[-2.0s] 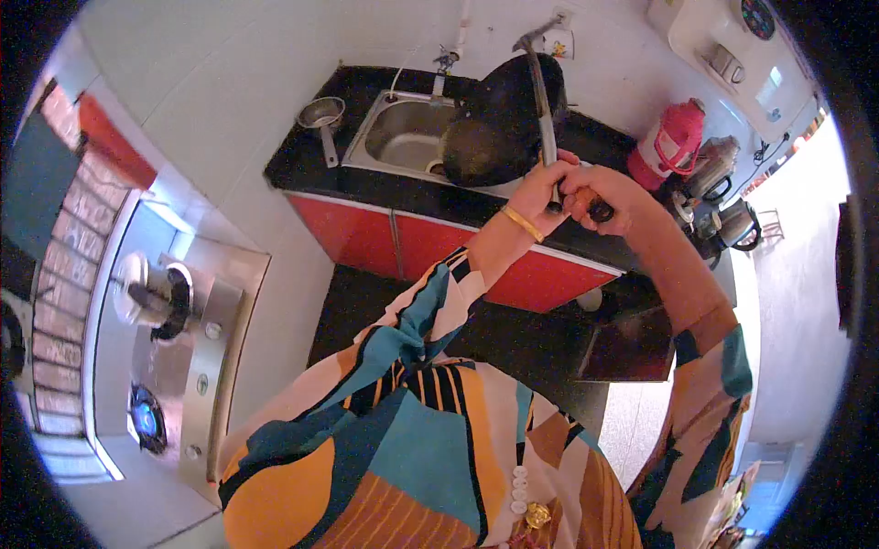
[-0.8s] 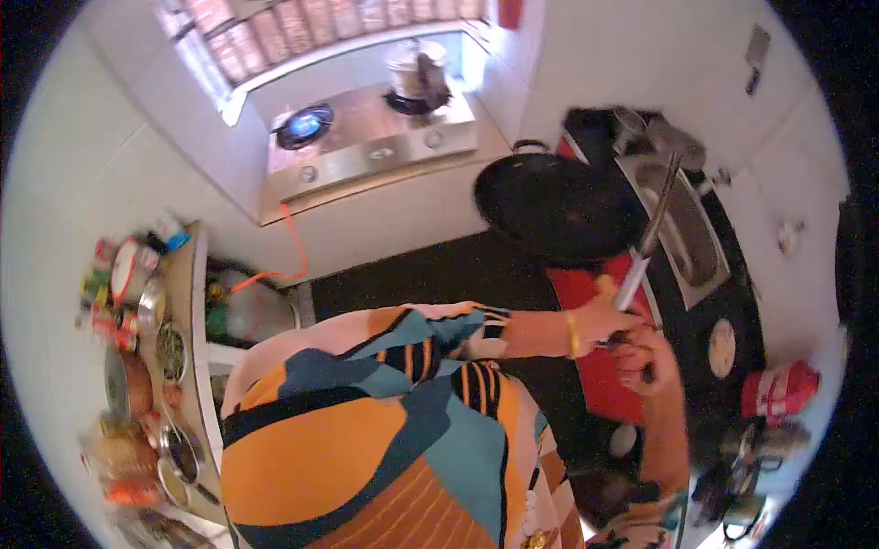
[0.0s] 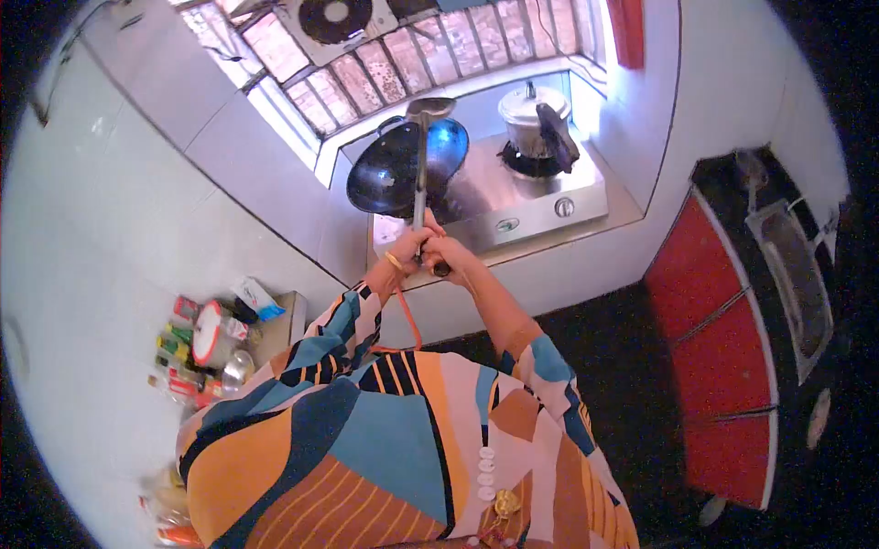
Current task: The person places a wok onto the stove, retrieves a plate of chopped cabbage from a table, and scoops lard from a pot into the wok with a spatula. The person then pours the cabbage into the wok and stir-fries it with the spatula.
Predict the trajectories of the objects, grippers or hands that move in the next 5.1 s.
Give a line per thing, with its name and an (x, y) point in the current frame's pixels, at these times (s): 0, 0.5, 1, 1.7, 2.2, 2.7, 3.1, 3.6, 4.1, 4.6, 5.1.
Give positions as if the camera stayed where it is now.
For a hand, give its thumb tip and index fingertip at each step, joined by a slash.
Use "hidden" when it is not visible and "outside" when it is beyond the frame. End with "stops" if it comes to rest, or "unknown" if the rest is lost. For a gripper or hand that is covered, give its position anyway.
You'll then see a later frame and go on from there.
long metal spatula: (420, 176) (406, 168) (381, 187) hidden hidden hidden hidden hidden hidden hidden hidden
left hand: (435, 235)/(437, 233) (417, 227)/(419, 225) (385, 208)/(392, 209) (389, 224)/(407, 221) (527, 238)/(542, 244) (741, 405)/(744, 416) unknown
right hand: (422, 244)/(427, 247) (405, 239)/(405, 239) (418, 223)/(407, 234) (572, 451)/(568, 447) (546, 493)/(539, 492) unknown

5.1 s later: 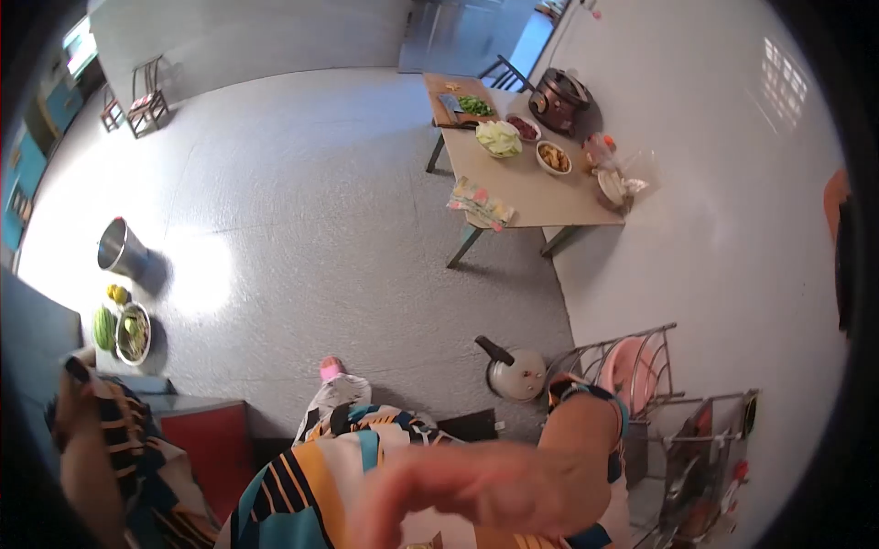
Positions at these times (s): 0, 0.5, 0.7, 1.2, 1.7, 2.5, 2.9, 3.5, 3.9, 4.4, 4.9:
plate of chopped cabbage: (499, 139) (499, 139) (499, 139) (499, 139) (499, 139) (502, 137) (514, 142) (534, 218) (502, 350) (449, 529) outside
right hand: (732, 511)/(674, 516) (134, 288)/(130, 259) (206, 187)/(200, 175) (426, 29)/(417, 33) (509, 150)/(508, 152) (511, 154)/(511, 155) (515, 165)/(515, 168) (511, 255)/(519, 259) (454, 375)/(466, 379) (396, 521)/(404, 526) outside

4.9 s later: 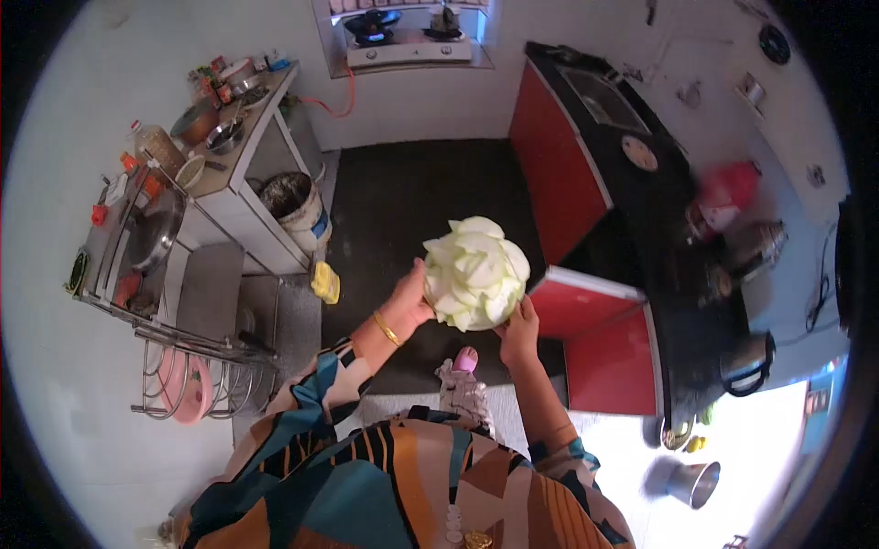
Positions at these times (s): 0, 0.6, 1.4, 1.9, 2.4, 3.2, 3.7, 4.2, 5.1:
plate of chopped cabbage: (475, 274) (490, 149) (564, 119) (639, 166) (654, 183) (654, 184) (654, 184) hidden hidden
left hand: (420, 259)/(447, 260) (447, 149)/(467, 153) (536, 110)/(548, 120) (618, 154)/(626, 167) (635, 170)/(643, 182) (624, 162)/(622, 176) (494, 109)/(497, 116) (353, 104)/(357, 105) (271, 64)/(269, 67)
right hand: (514, 298)/(510, 287) (520, 173)/(515, 170) (578, 152)/(578, 152) (643, 199)/(642, 199) (654, 217)/(653, 217) (652, 224)/(647, 224) (546, 148)/(544, 154) (415, 37)/(413, 36) (356, 14)/(352, 13)

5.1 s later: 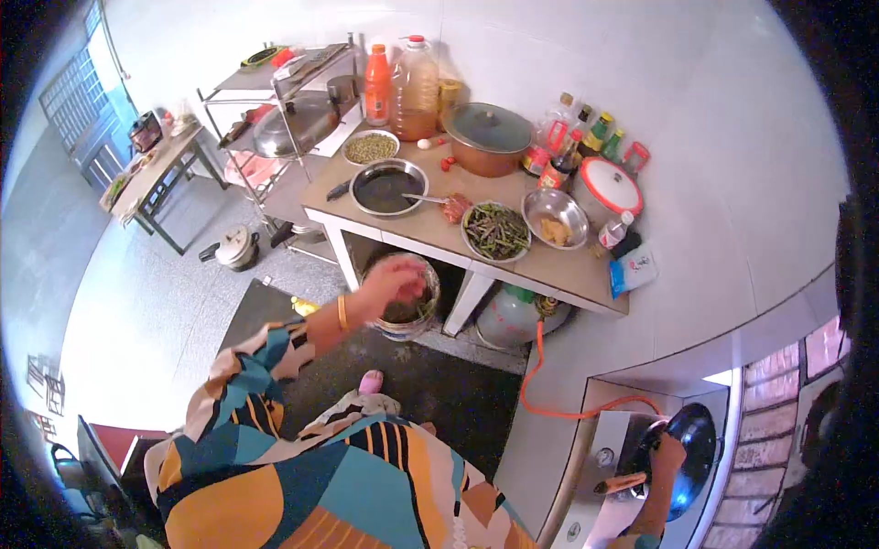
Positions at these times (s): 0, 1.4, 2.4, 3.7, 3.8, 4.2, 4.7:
long metal spatula: (657, 434) (653, 391) (483, 108) (495, 126) (497, 121) (548, 143) (700, 470)
glass pot lid: (489, 128) (484, 113) (329, 109) (334, 109) (335, 108) (355, 104) (381, 128)
left hand: (416, 273)/(424, 269) (485, 95)/(482, 94) (314, 86)/(313, 92) (320, 89)/(319, 92) (321, 89)/(321, 91) (337, 85)/(338, 84) (361, 107)/(369, 108)
right hand: (658, 447)/(665, 437) (657, 435)/(661, 435) (505, 111)/(501, 106) (527, 138)/(525, 140) (532, 137)/(528, 139) (600, 172)/(593, 172) (704, 529)/(704, 518)

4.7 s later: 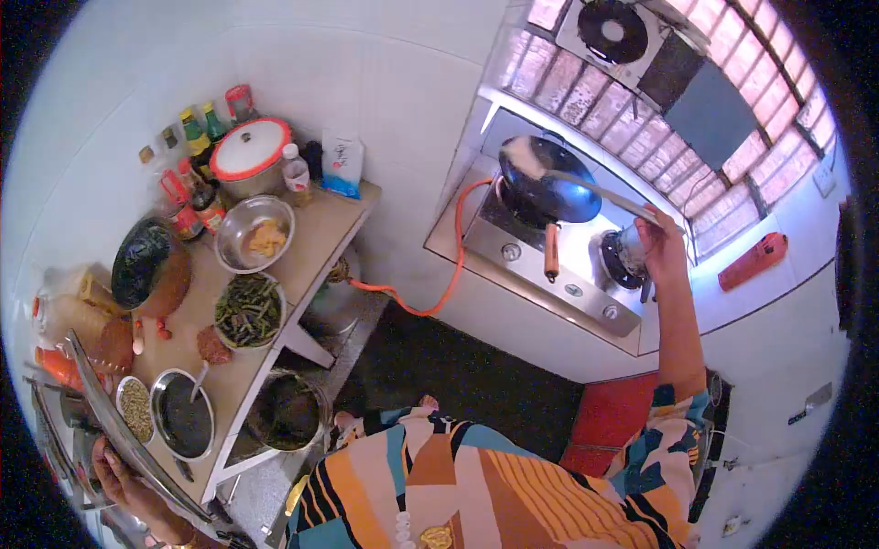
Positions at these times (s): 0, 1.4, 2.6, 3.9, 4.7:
long metal spatula: (593, 189) (430, 207) (140, 253) (147, 242) (504, 215)
glass pot lid: (126, 432) (131, 466) (124, 482) (103, 448) (129, 269)
left hand: (106, 454)/(105, 441) (113, 496)/(110, 488) (100, 496)/(101, 494) (83, 462)/(82, 459) (126, 259)/(122, 260)
right hand: (661, 211)/(647, 205) (527, 213)/(512, 204) (127, 204)/(134, 206) (180, 197)/(179, 202) (600, 253)/(590, 241)

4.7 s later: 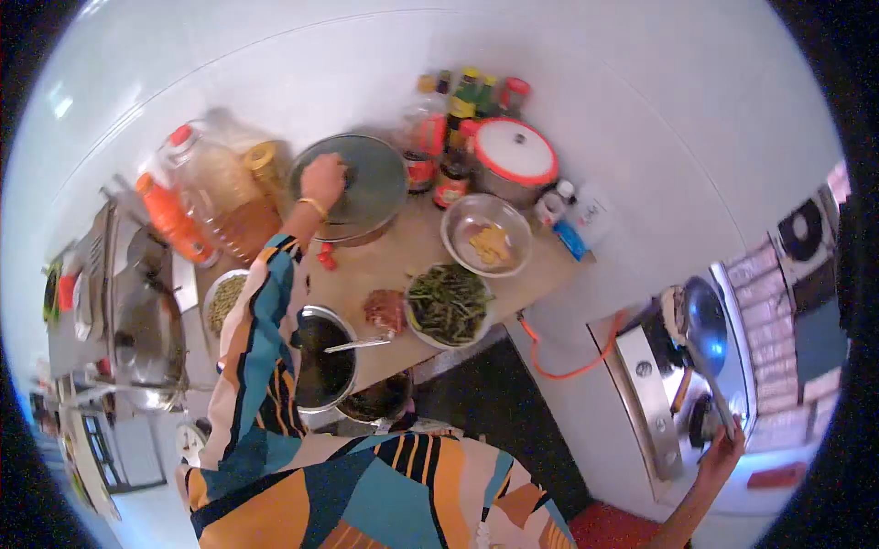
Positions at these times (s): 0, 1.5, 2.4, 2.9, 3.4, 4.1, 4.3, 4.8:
glass pot lid: (349, 184) (435, 283) (435, 283) (435, 283) (435, 283) (435, 283) hidden hidden
left hand: (343, 168)/(336, 165) (430, 508)/(417, 496) (405, 543)/(389, 534) (425, 535)/(414, 525) (430, 543)/(418, 534) (534, 507)/(541, 494) (532, 540)/(540, 533) outside
right hand: (736, 426)/(734, 414) (712, 380)/(710, 373) (705, 366)/(703, 358) (706, 376)/(704, 371) (702, 383)/(699, 375) outside/(614, 545) outside unknown

